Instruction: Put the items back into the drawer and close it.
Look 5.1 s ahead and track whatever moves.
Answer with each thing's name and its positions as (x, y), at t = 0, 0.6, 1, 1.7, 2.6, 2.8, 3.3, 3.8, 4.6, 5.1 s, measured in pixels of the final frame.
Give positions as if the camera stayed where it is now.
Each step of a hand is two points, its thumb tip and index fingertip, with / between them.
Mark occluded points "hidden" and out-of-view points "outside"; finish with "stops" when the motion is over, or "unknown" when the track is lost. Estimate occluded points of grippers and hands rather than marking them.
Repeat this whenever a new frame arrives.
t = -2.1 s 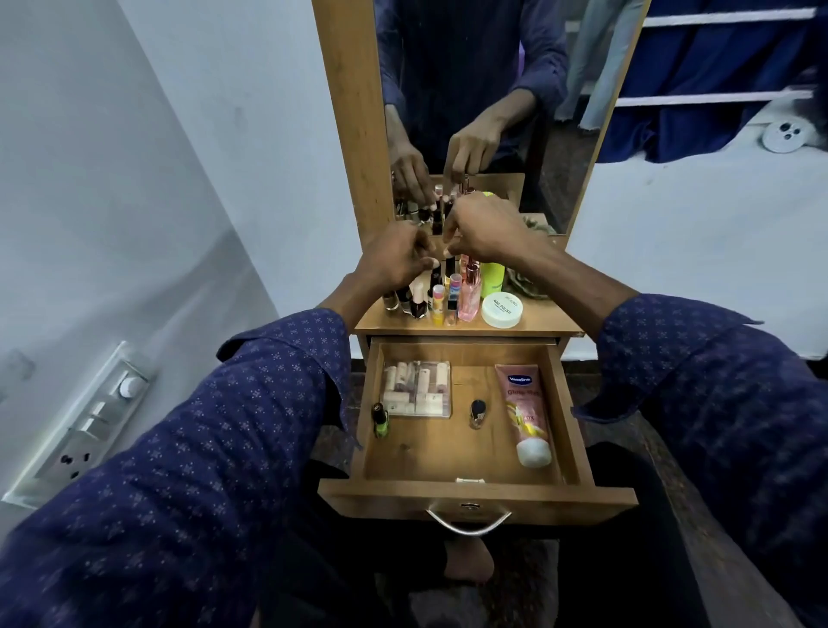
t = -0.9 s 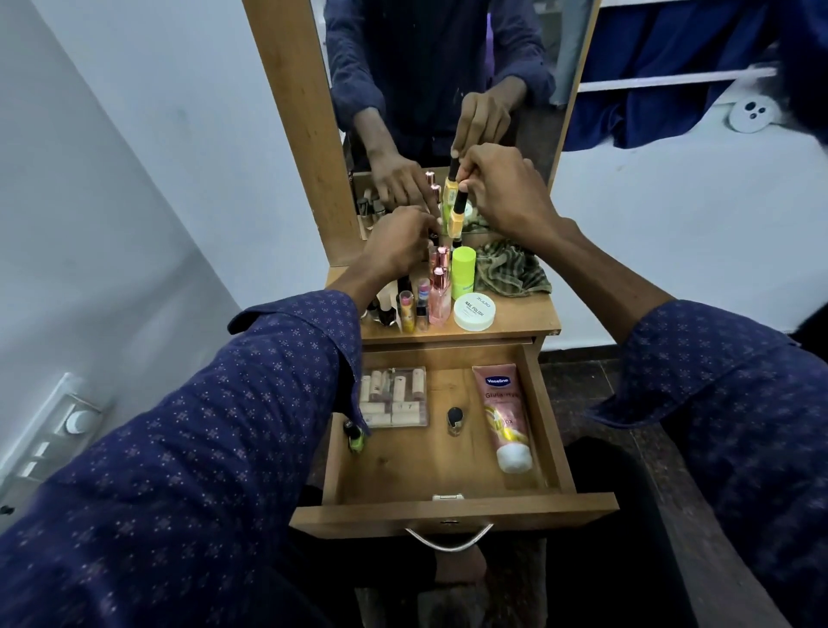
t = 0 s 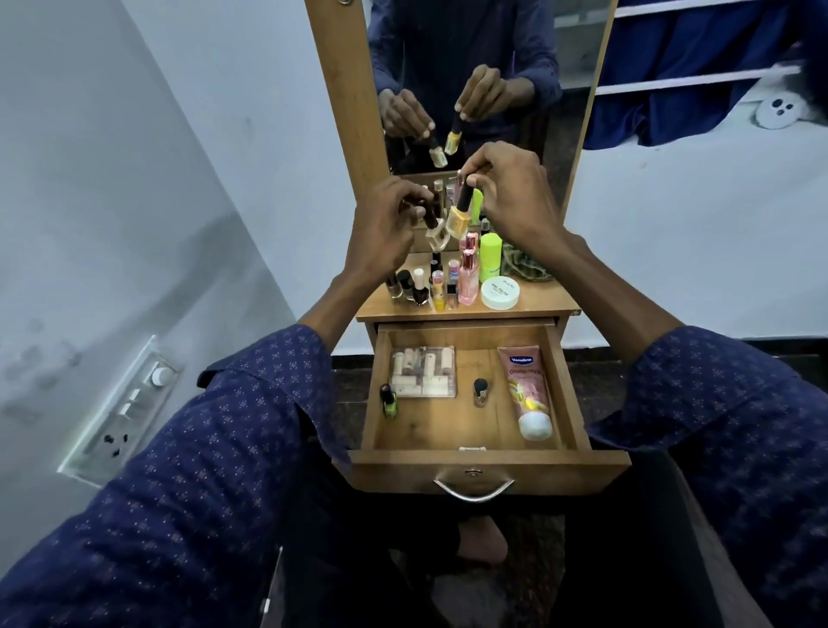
orange nail polish with black cap: (459, 215) (439, 375) (416, 400) stops
beige nail polish with black cap: (436, 232) (419, 376) (402, 405) stops
dark nail polish with white cap: (420, 289) (420, 289) (420, 289) (420, 289) (420, 289) (420, 289) (421, 290) (412, 274) (405, 298) (398, 378)
dark red nail polish with black cap: hidden (436, 259) (436, 259) (436, 259) (436, 259) (436, 259) (436, 259) (435, 264) (432, 275) (431, 357)
left hand: (411, 213)/(426, 202) (412, 359)/(416, 351) (398, 394)/(401, 381) (401, 402)/(402, 385) (410, 309)/(406, 302) (416, 277)/(410, 262) (420, 277)/(415, 269) (410, 267)/(409, 260) (397, 272)/(385, 285) (403, 354)/(382, 361)
right hand: (476, 177)/(468, 174) (448, 348)/(438, 348) (426, 381)/(417, 381) (416, 391)/(414, 387) (441, 302)/(439, 306) (455, 255)/(457, 254) (444, 242)/(436, 236) (446, 241)/(435, 250) (440, 248)/(439, 244) (439, 331)/(439, 329)

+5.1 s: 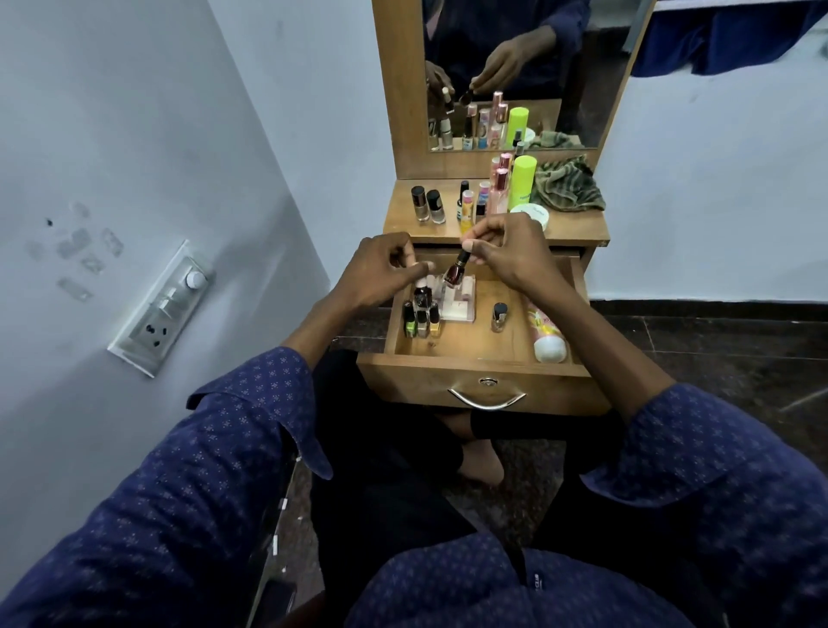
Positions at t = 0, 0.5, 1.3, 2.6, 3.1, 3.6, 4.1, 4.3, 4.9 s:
dark nail polish with white cap: (423, 290) (409, 333) stops
dark red nail polish with black cap: (457, 269) (437, 332) (425, 335) stops
small dark bottle with pale label: (463, 195) (463, 195) (463, 195) (463, 195) (463, 195) (463, 195) (461, 203) (456, 201) (447, 251)
left hand: (429, 266)/(409, 272) (418, 316)/(393, 319) (424, 331)/(396, 316) (408, 324)/(402, 310) (450, 276)/(432, 274) (453, 181)/(455, 164) (460, 190)/(464, 181) (452, 193)/(455, 185) (437, 238)/(437, 232)
right hand: (466, 245)/(467, 244) (447, 313)/(437, 314) (438, 336)/(431, 326) (436, 350)/(432, 351) (475, 278)/(471, 283) (492, 192)/(490, 193) (489, 205)/(487, 212) (485, 214)/(485, 219) (468, 263)/(467, 264)

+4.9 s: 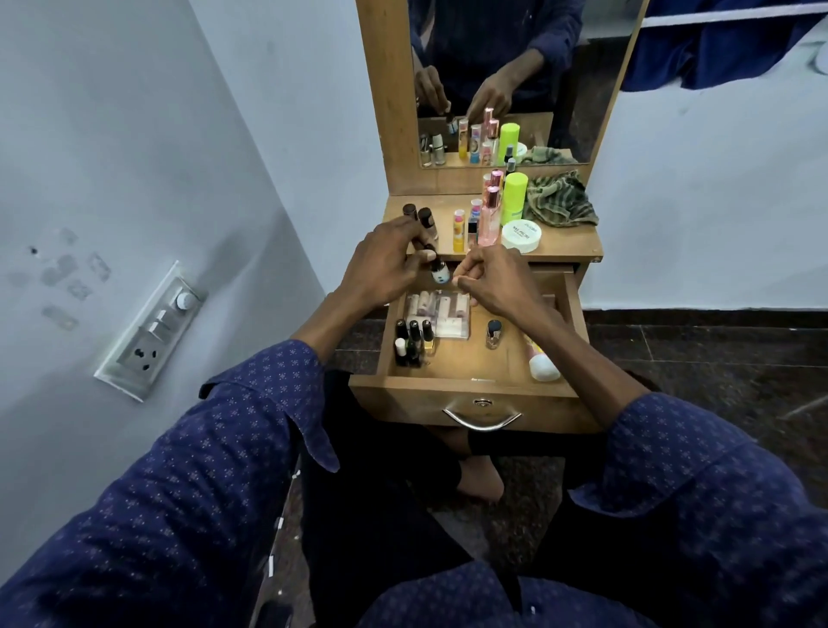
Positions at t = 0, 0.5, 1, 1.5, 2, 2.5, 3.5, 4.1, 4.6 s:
small dark bottle with pale label: (439, 269) (432, 352) stops
small glass bottle with dark round cap: (494, 333) (494, 333) (494, 333) (494, 333) (493, 331) (455, 353) hidden hidden hidden
silver glitter polish with black cap: (428, 224) (428, 224) (428, 224) (428, 224) (428, 224) (428, 224) (428, 224) (422, 249) (420, 361)
left hand: (428, 257)/(428, 251) (433, 344)/(434, 335) (428, 352)/(428, 340) (449, 341)/(447, 323) (496, 334)/(494, 315) (455, 353)/(458, 336) (399, 367)/(396, 353) stops
right hand: (460, 281)/(459, 282) (447, 353)/(448, 349) (440, 361)/(439, 355) (468, 305)/(464, 305) (507, 292)/(503, 293) (473, 305)/(469, 308) (421, 237)/(429, 197) (417, 246)/(428, 241) (420, 354)/(435, 350)

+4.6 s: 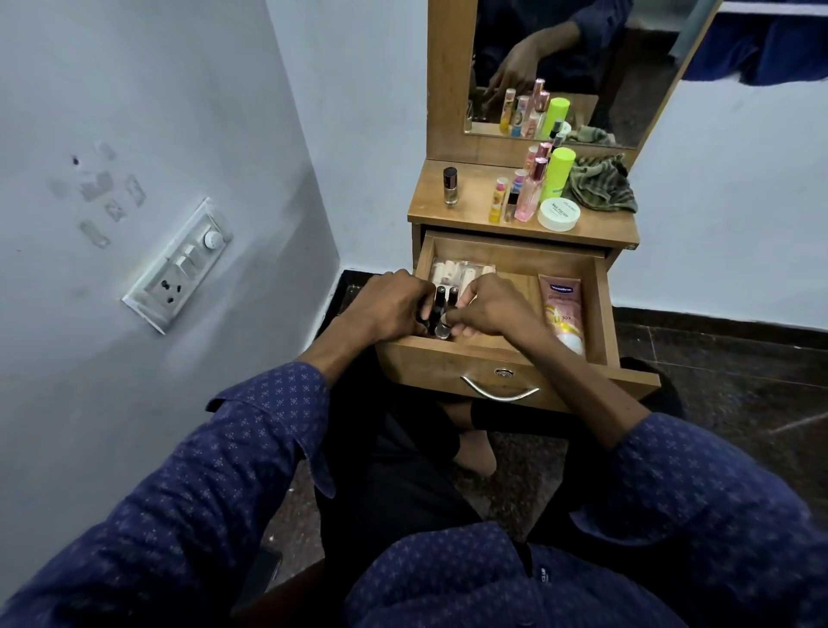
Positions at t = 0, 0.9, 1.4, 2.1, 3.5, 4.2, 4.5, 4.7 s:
bronze glitter polish with black cap: (450, 185) (450, 185) (450, 185) (451, 185) (460, 320) (450, 325) (453, 322) (450, 333)
small pink bottle with square black cap: (511, 207) (511, 207) (511, 207) hidden (482, 320) (485, 332) stops
left hand: (424, 330)/(417, 313) (422, 332)/(418, 319) (444, 311)/(424, 298) (462, 180)/(440, 158) (469, 327)/(470, 309) (458, 337)/(457, 321) (465, 340)/(463, 319) (476, 321)/(468, 304)
right hand: (446, 319)/(462, 317) (435, 337)/(444, 332) (470, 322)/(469, 319) (501, 207)/(503, 205) (488, 321)/(487, 312) (489, 339)/(488, 328) (482, 335)/(491, 323) (489, 308)/(501, 306)

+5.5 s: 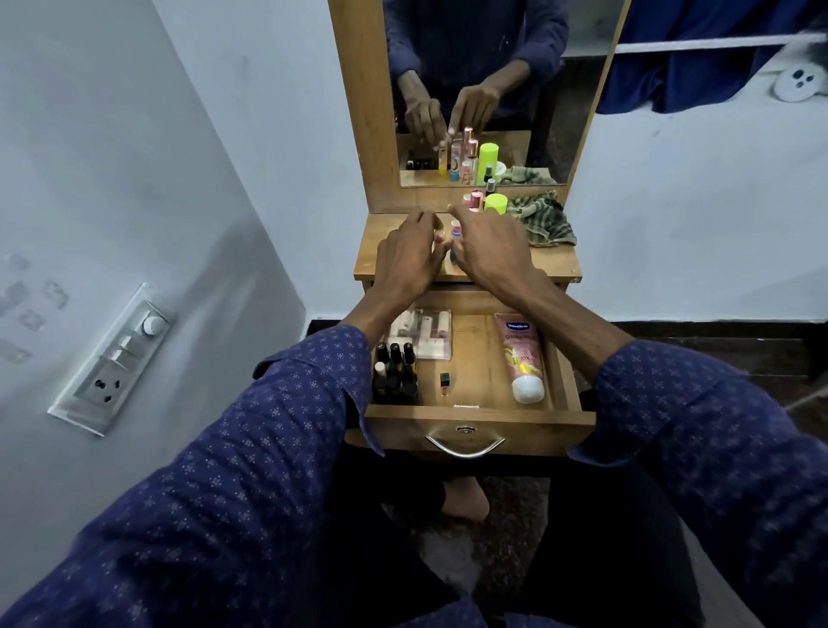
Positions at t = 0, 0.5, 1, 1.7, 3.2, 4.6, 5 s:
yellow lip balm tube: (440, 241) (428, 258) (412, 323) (383, 383) (388, 384) (376, 394) (376, 394)
blue lip balm tube with pink cap: (457, 237) (448, 243) (429, 316) (408, 383) (407, 390) (389, 396) (389, 396)
left hand: (447, 238)/(436, 225) (427, 246)/(421, 241) (402, 307)/(400, 301) (382, 380)/(389, 365) (394, 387)/(399, 379) (439, 316)/(437, 317) (489, 245)/(458, 232)
right hand: (456, 234)/(458, 210) (451, 229)/(452, 220) (430, 302)/(434, 292) (407, 379)/(409, 369) (405, 401)/(423, 380) (468, 313)/(465, 314) (500, 262)/(523, 242)

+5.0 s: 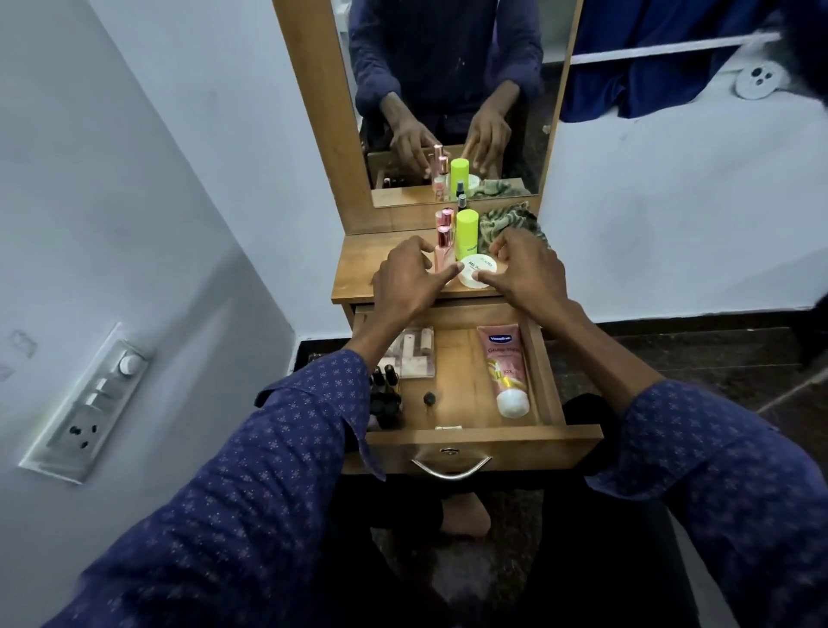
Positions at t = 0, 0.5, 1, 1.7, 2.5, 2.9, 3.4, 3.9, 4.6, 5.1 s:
pink perfume bottle: (444, 253) (446, 256) (447, 333) (449, 358) stops
round white cream jar: (477, 271) (477, 270) (481, 320) (463, 340) stops
red lip balm tube: (439, 221) (439, 221) (439, 221) (439, 221) (439, 221) (439, 221) (436, 225) (412, 235) (407, 394) (388, 416)
small blue spray bottle with black top: (462, 202) (462, 202) (462, 202) (462, 202) (462, 202) (462, 202) (470, 206) (498, 197) (423, 374) (412, 415)
left hand: (461, 262)/(431, 250) (452, 267)/(438, 263) (452, 344)/(443, 331) (454, 366)/(440, 354) (429, 254)/(420, 275) (427, 217)/(437, 197) (427, 222)/(436, 216) (404, 229)/(405, 227) (393, 380)/(399, 369) (377, 420)/(394, 405)
right hand: (474, 277)/(495, 256) (465, 287)/(486, 256) (472, 340)/(486, 316) (459, 359)/(468, 338) (471, 258)/(474, 262) (480, 196)/(463, 188) (473, 200)/(469, 198) (515, 178)/(512, 172) (434, 361)/(432, 348) (412, 409)/(415, 403)

